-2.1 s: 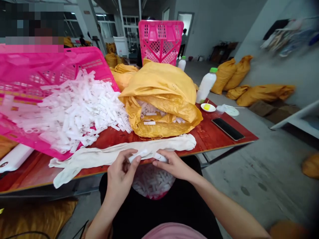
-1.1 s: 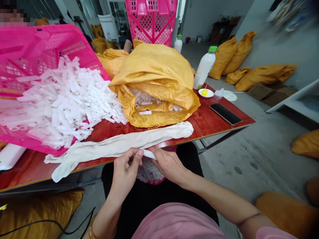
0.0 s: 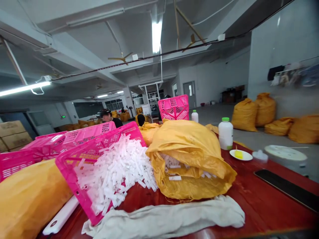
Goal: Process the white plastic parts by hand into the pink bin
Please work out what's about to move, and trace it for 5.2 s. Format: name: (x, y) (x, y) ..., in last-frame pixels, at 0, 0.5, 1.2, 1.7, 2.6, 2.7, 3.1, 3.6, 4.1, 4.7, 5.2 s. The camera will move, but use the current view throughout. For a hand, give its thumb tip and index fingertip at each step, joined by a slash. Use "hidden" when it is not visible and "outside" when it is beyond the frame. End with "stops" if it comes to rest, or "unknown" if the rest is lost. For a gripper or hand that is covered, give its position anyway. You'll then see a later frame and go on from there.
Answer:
white plastic clip half: hidden hidden hidden hidden hidden hidden (126, 200) (153, 211) (165, 228) outside outside
white plastic clip half: (175, 178) (175, 178) (175, 178) (175, 178) (175, 178) (175, 178) (173, 178) (190, 207) outside outside outside
left hand: (174, 193)/(169, 181) outside/(193, 238) outside outside (114, 204)/(123, 194) (116, 205)/(124, 195) (125, 200)/(128, 200) (157, 211)/(157, 210) (165, 232)/(168, 227) outside outside

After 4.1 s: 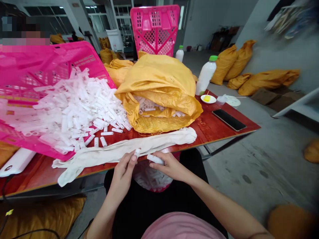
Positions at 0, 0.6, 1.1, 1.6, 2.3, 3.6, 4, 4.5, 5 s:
white plastic clip half: (137, 153) (152, 164) (152, 161) (159, 166) (155, 173) hidden hidden hidden hidden
white plastic clip half: (156, 159) (156, 164) (155, 162) (162, 167) (158, 175) hidden hidden hidden hidden
white plastic clip half: hidden hidden hidden hidden hidden hidden (109, 149) (132, 150) (149, 161)
white plastic clip half: hidden hidden hidden hidden hidden hidden hidden (162, 146) (157, 162)
left hand: (136, 156)/(140, 152) (154, 161)/(148, 167) (148, 158)/(146, 170) (154, 158)/(152, 173) (154, 175)/(151, 183) (108, 137)/(105, 139) (107, 149)/(112, 145) (134, 151)/(133, 146) (152, 160)/(151, 154)
right hand: (150, 164)/(148, 161) (156, 165)/(153, 163) (155, 166)/(152, 163) (154, 173)/(155, 175) (157, 173)/(156, 177) (151, 120)/(150, 123) (142, 113)/(138, 112) (161, 150)/(158, 150) (154, 165)/(152, 164)

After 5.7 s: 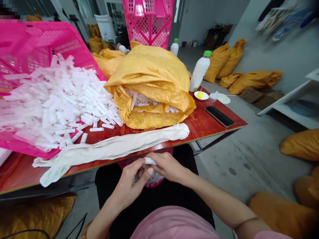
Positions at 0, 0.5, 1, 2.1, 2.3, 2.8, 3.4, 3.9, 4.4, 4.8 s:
white plastic clip half: hidden hidden (97, 146) (120, 144) (119, 142) (131, 151) (142, 161) (146, 156) (147, 161) (149, 165)
white plastic clip half: hidden hidden hidden hidden hidden (165, 142) (154, 156) (151, 158) (151, 163) (151, 167)
left hand: (152, 169)/(152, 173) (89, 135)/(85, 140) (97, 146)/(100, 144) (123, 143)/(122, 140) (123, 142)/(122, 142) (129, 151)/(128, 147) (142, 165)/(142, 158) (138, 159)/(137, 156) (139, 158)/(140, 166) (145, 166)/(148, 166)
right hand: (149, 167)/(148, 165) (152, 149)/(144, 148) (130, 103)/(133, 105) (149, 114)/(151, 112) (150, 115)/(152, 109) (158, 130)/(163, 136) (156, 149)/(157, 152) (149, 162)/(148, 168) (146, 167)/(147, 169) (149, 165)/(147, 169)

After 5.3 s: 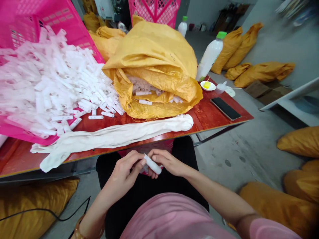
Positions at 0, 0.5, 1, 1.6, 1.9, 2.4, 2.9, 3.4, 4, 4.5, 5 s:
white plastic clip half: (152, 164) (148, 153) hidden hidden hidden hidden hidden hidden hidden hidden hidden
white plastic clip half: (154, 166) (149, 154) hidden hidden hidden hidden hidden hidden hidden hidden hidden
white plastic clip half: hidden hidden (76, 122) (121, 135) (136, 146) (145, 149) (143, 149) (150, 166) (148, 156) hidden hidden
white plastic clip half: (145, 102) (145, 102) (143, 102) (154, 137) (153, 146) (150, 150) (146, 151) (153, 169) (152, 156) hidden hidden
white plastic clip half: hidden hidden hidden hidden hidden hidden hidden hidden hidden (83, 119) (106, 139)
left hand: (144, 162)/(149, 162) (107, 138)/(109, 138) (83, 122)/(79, 127) (121, 137)/(120, 132) (138, 148)/(138, 144) (137, 148)/(138, 157) (140, 152)/(141, 155) (145, 162)/(147, 164) (95, 128)/(97, 128) (89, 121)/(89, 121) (112, 136)/(112, 133)
right hand: (150, 158)/(148, 165) (150, 159)/(147, 154) (143, 101)/(142, 101) (150, 141)/(146, 137) (148, 151)/(143, 149) (145, 156)/(143, 157) (145, 153)/(141, 156) (146, 161)/(150, 164) (155, 163)/(150, 153) (138, 92)/(135, 92) (158, 111)/(154, 109)

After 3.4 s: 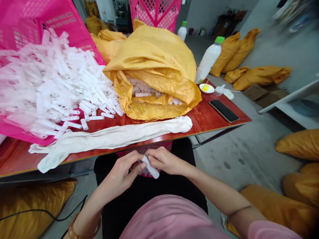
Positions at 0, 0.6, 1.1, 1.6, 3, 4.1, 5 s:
white plastic clip half: (150, 167) (148, 157) hidden hidden hidden hidden hidden
white plastic clip half: (153, 170) (151, 157) hidden hidden hidden hidden hidden
white plastic clip half: hidden hidden (85, 119) (107, 139) (146, 154) hidden hidden
white plastic clip half: hidden hidden hidden (157, 113) (151, 156) hidden hidden
left hand: (144, 163)/(147, 164) (95, 128)/(97, 128) (90, 121)/(90, 121) (112, 136)/(112, 133) (142, 153)/(143, 161) (111, 135)/(110, 133) (104, 146)/(107, 141)
right hand: (146, 161)/(149, 165) (154, 164)/(149, 154) (139, 93)/(136, 93) (158, 112)/(154, 110) (148, 158)/(144, 154) (153, 160)/(151, 153) (141, 97)/(143, 93)

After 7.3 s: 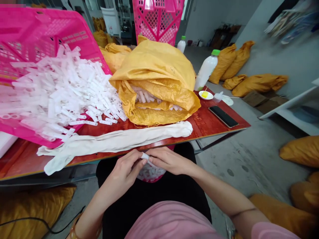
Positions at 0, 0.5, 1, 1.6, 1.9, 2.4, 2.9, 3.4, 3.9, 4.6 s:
white plastic clip half: (146, 157) (150, 161) (144, 157) (150, 165) (152, 171) (149, 162) hidden hidden hidden hidden
white plastic clip half: (149, 159) (154, 163) (146, 159) (153, 167) (155, 174) (151, 162) hidden hidden hidden hidden
white plastic clip half: hidden hidden hidden hidden hidden hidden hidden (74, 130) (129, 146) (141, 154)
white plastic clip half: hidden hidden hidden hidden hidden hidden hidden (160, 110) (149, 149) (146, 156)
left hand: (146, 160)/(146, 166) (146, 167)/(149, 166) (143, 167)/(145, 165) (147, 166)/(147, 172) (148, 169)/(148, 174) (141, 164)/(143, 158) (105, 153)/(108, 153) (78, 131)/(77, 131) (130, 149)/(128, 143) (137, 154)/(137, 161)
right hand: (148, 161)/(150, 165) (152, 158)/(152, 166) (147, 158)/(146, 165) (149, 166)/(150, 169) (148, 167)/(151, 172) (149, 165)/(149, 165) (157, 109)/(154, 110) (157, 113)/(158, 112) (142, 155)/(144, 155) (145, 160)/(141, 156)

